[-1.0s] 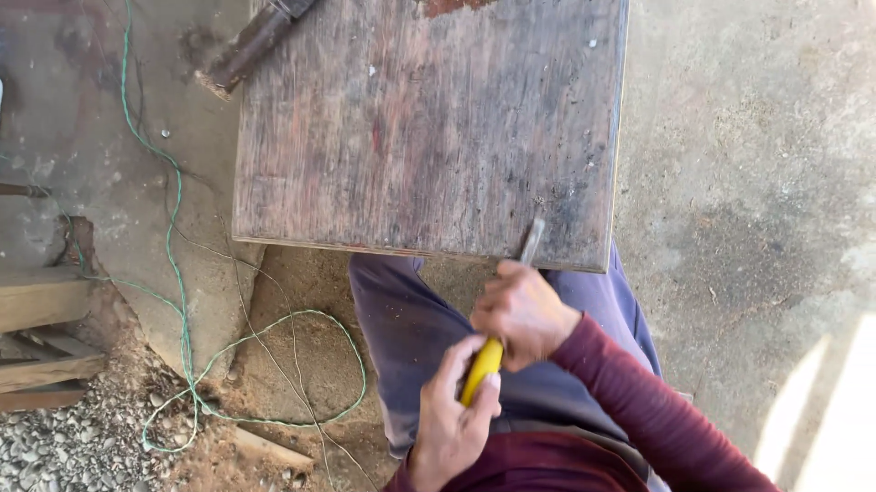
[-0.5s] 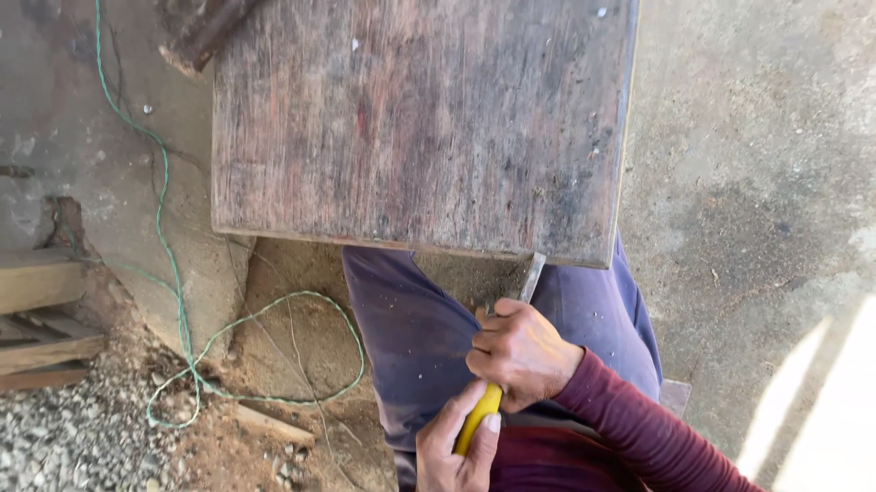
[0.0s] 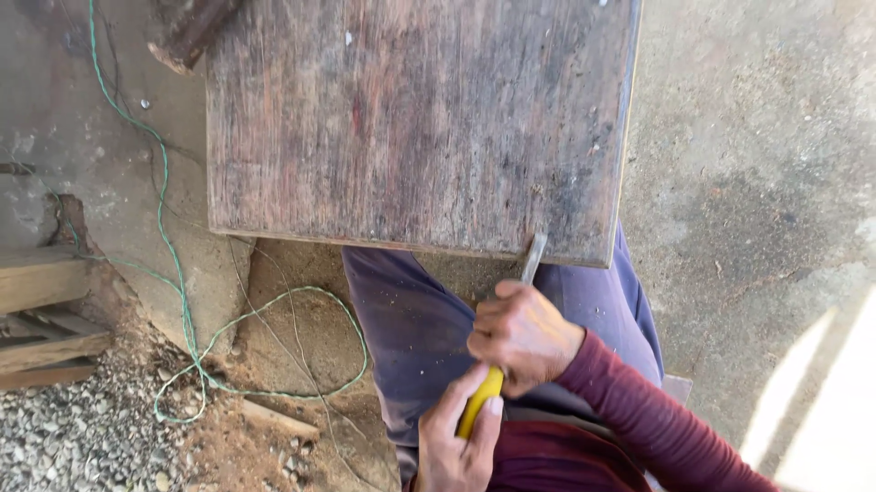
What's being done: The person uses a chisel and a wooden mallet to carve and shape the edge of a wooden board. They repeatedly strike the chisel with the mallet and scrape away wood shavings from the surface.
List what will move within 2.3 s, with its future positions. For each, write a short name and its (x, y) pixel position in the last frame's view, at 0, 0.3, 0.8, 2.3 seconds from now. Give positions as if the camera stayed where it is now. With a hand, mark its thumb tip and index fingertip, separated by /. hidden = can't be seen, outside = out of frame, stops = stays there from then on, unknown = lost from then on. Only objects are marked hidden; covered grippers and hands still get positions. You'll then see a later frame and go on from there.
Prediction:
yellow-handled chisel: (493, 376) (498, 349) (497, 384) (509, 348)
left hand: (492, 400)/(484, 365) (499, 377)/(491, 343) (497, 402)/(490, 367) (511, 372)/(502, 337)
right hand: (503, 378)/(500, 351) (503, 356)/(503, 334) (504, 376)/(505, 356) (515, 354)/(514, 332)

